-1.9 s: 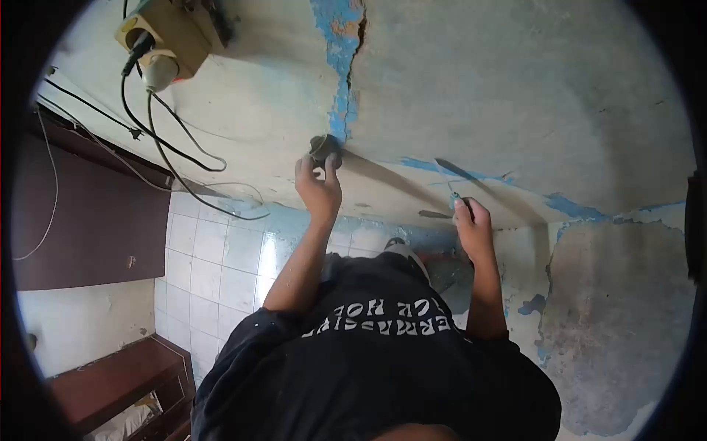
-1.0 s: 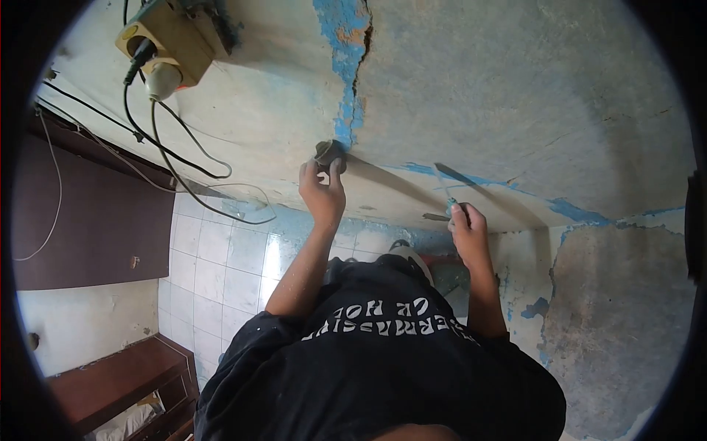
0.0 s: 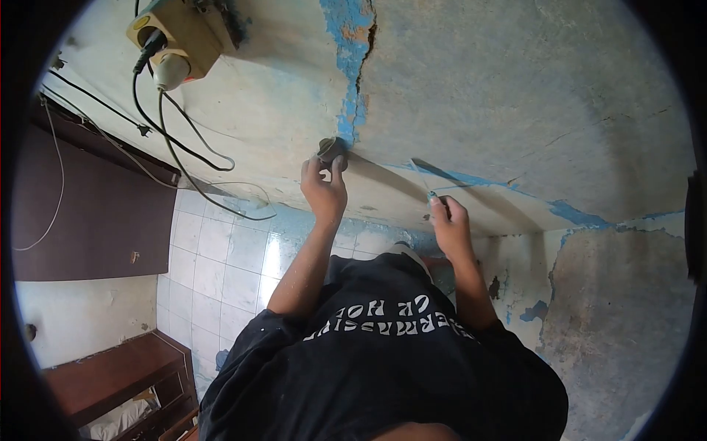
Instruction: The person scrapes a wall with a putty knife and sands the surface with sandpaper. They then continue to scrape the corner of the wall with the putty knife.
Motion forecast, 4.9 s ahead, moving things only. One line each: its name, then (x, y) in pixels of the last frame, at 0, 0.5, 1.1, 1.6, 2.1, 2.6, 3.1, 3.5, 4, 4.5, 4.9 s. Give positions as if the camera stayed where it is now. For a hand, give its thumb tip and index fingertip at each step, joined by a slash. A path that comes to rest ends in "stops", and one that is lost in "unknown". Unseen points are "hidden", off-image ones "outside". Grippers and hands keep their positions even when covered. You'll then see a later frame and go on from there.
putty knife with green handle: (431, 193) (440, 196) (443, 195) (420, 193) (435, 200) (458, 205) (459, 197) (434, 189) (467, 201) (461, 200) (465, 206)
folded gray sandpaper: (333, 152) (332, 152) (332, 152) (332, 152) (331, 152) (333, 153) (337, 153) (353, 168) (357, 161) stops
left hand: (338, 160)/(329, 160) (337, 158)/(328, 157) (339, 159)/(330, 159) (339, 160)/(328, 152) (337, 157)/(328, 151) (340, 159)/(330, 156) (341, 162)/(332, 158) (361, 180)/(353, 167) (362, 172)/(353, 160) stops
right hand: (437, 202)/(436, 211) (442, 203)/(439, 214) (439, 199)/(439, 210) (423, 200)/(424, 209) (437, 208)/(436, 218) (461, 214)/(456, 223) (467, 201)/(464, 210) (444, 199)/(443, 206) (464, 205)/(462, 208) (467, 209)/(467, 218) (468, 212)/(466, 222)

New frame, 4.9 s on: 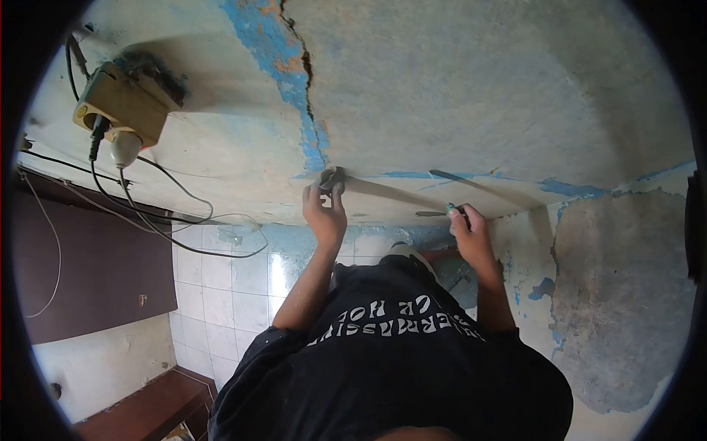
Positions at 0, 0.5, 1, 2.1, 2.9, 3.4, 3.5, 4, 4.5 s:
putty knife with green handle: (450, 205) (462, 203) (424, 198) (436, 205) (462, 203) (445, 199) (469, 201) (426, 196) (484, 206)
folded gray sandpaper: (330, 180) (331, 179) (330, 179) (330, 179) (331, 178) (332, 179) (332, 179) (343, 183) (404, 186)
left hand: (339, 185)/(328, 181) (339, 187)/(330, 187) (338, 186)/(328, 177) (338, 189)/(328, 179) (336, 185)/(326, 179) (340, 186)/(329, 185) (339, 186)/(327, 183) (351, 192)/(338, 182) (413, 196)/(403, 196)
right hand: (453, 211)/(454, 221) (464, 209)/(462, 217) (427, 202)/(429, 210) (444, 212)/(445, 220) (461, 208)/(462, 220) (450, 206)/(451, 213) (464, 206)/(464, 211) (432, 205)/(436, 209) (489, 214)/(488, 215)

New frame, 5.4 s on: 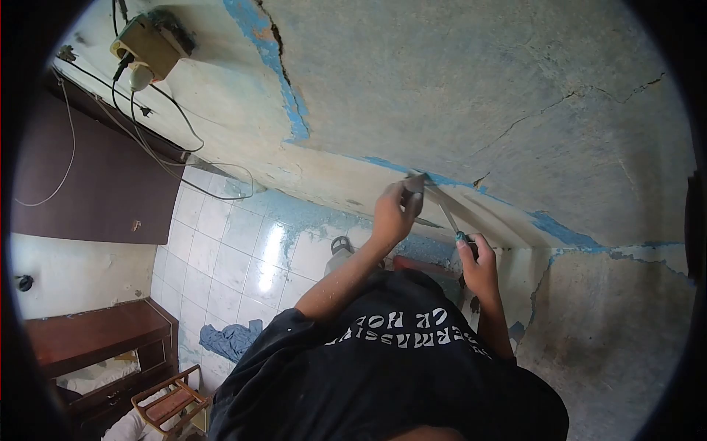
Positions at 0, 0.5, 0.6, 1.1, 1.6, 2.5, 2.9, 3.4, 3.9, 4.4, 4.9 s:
putty knife with green handle: (458, 233) (456, 231) (456, 230) (464, 222) (466, 214) (496, 220) (490, 224) (483, 220) (454, 209) (442, 205) (430, 203)
folded gray sandpaper: (413, 185) (401, 180) (401, 179) (408, 183) (408, 181) (406, 182) (407, 183) (406, 182) (397, 182) (374, 177) (353, 171)
left hand: (417, 196)/(409, 192) (407, 194)/(401, 188) (405, 191)/(398, 185) (412, 195)/(405, 188) (412, 192)/(404, 185) (410, 191)/(402, 184) (412, 191)/(404, 186) (408, 191)/(402, 185) (400, 195)/(394, 187) (379, 189)/(371, 181) (357, 184)/(349, 176)
right hand: (461, 242)/(463, 243) (458, 241)/(461, 241) (457, 241)/(461, 241) (475, 229)/(464, 238) (483, 216)/(465, 235) (498, 228)/(496, 234) (498, 233)/(495, 240) (483, 227)/(485, 231) (460, 218)/(464, 221) (446, 214)/(450, 217) (432, 210)/(437, 217)

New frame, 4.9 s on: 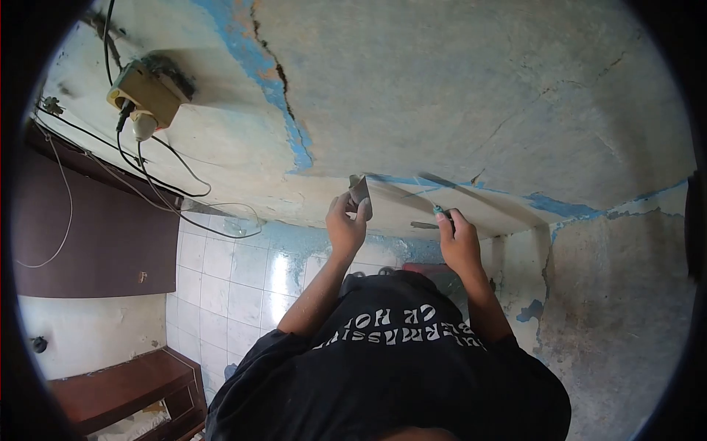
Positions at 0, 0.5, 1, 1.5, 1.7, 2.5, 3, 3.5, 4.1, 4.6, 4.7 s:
putty knife with green handle: (436, 207) (413, 205) (417, 204) (406, 205) (398, 200) (398, 201) (406, 201) (423, 206) (421, 205) (408, 207) (423, 206)
folded gray sandpaper: (359, 191) (345, 189) (347, 187) (343, 186) (343, 186) (342, 185) (339, 185) (345, 185) stops
left hand: (365, 202)/(356, 196) (352, 202)/(341, 193) (351, 200)/(342, 190) (346, 199)/(338, 189) (347, 200)/(338, 190) (345, 200)/(337, 189) (341, 198)/(334, 188) (346, 198)/(339, 189) (349, 198)/(340, 188) stops
right hand: (439, 213)/(444, 218) (415, 211)/(420, 216) (420, 208)/(426, 213) (410, 212)/(416, 216) (399, 206)/(408, 210) (401, 207)/(407, 211) (405, 208)/(415, 211) (417, 213)/(424, 219) (415, 208)/(421, 217) (407, 213)/(416, 219) (421, 211)/(427, 218)

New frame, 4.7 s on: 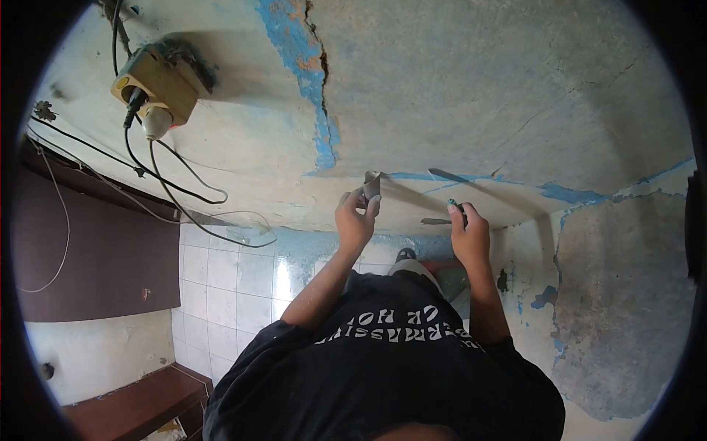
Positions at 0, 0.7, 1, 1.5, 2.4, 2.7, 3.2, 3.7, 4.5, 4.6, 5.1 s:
putty knife with green handle: (451, 202) (434, 197) (431, 199) (433, 199) (432, 196) (443, 200) (459, 235) (483, 238) (533, 246) (534, 241) (536, 208)
folded gray sandpaper: (371, 185) (356, 184) (355, 185) (353, 185) (355, 186) (356, 186) (385, 187) (420, 191) (474, 197) (488, 195) (471, 179)
left hand: (377, 199)/(367, 190) (360, 196)/(352, 190) (358, 198)/(351, 189) (357, 195)/(349, 186) (363, 198)/(352, 189) (361, 198)/(353, 191) (387, 199)/(380, 190) (421, 203)/(415, 194) (475, 212)/(467, 204) (487, 211)/(482, 202) (470, 196)/(466, 185)
right hand: (451, 207)/(454, 213) (430, 204)/(436, 209) (431, 207)/(437, 209) (433, 207)/(441, 212) (435, 203)/(445, 211) (444, 204)/(453, 214) (460, 240)/(466, 242) (489, 246)/(484, 253) (538, 252)/(526, 261) (543, 246)/(529, 254) (541, 212)/(529, 217)

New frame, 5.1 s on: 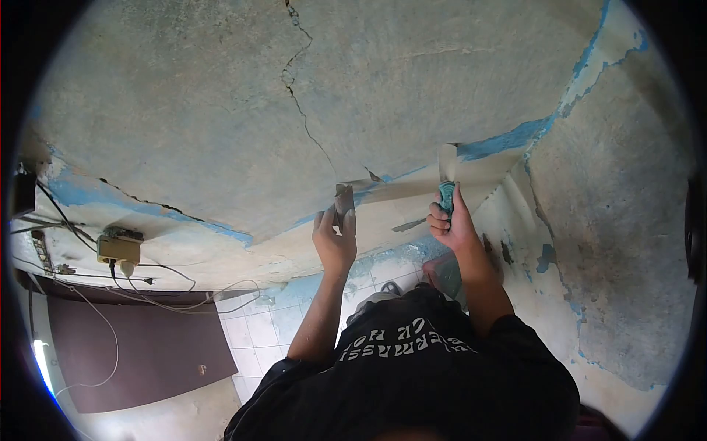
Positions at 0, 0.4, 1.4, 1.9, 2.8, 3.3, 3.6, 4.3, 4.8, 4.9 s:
putty knife with green handle: (446, 184) (440, 186) (403, 209) (404, 207) (385, 213) stops
folded gray sandpaper: (344, 200) (343, 201) (342, 211) (333, 213) (335, 216) (335, 215) (332, 215) stops
left hand: (349, 215)/(342, 208) (347, 215)/(339, 207) (344, 224)/(337, 221) (336, 225)/(330, 217) stops
right hand: (457, 184)/(440, 199) (450, 189)/(431, 202) (395, 217)/(400, 220) (394, 212)/(398, 215) (379, 221)/(383, 224) (380, 217)/(384, 219) (378, 219)/(380, 222) stops

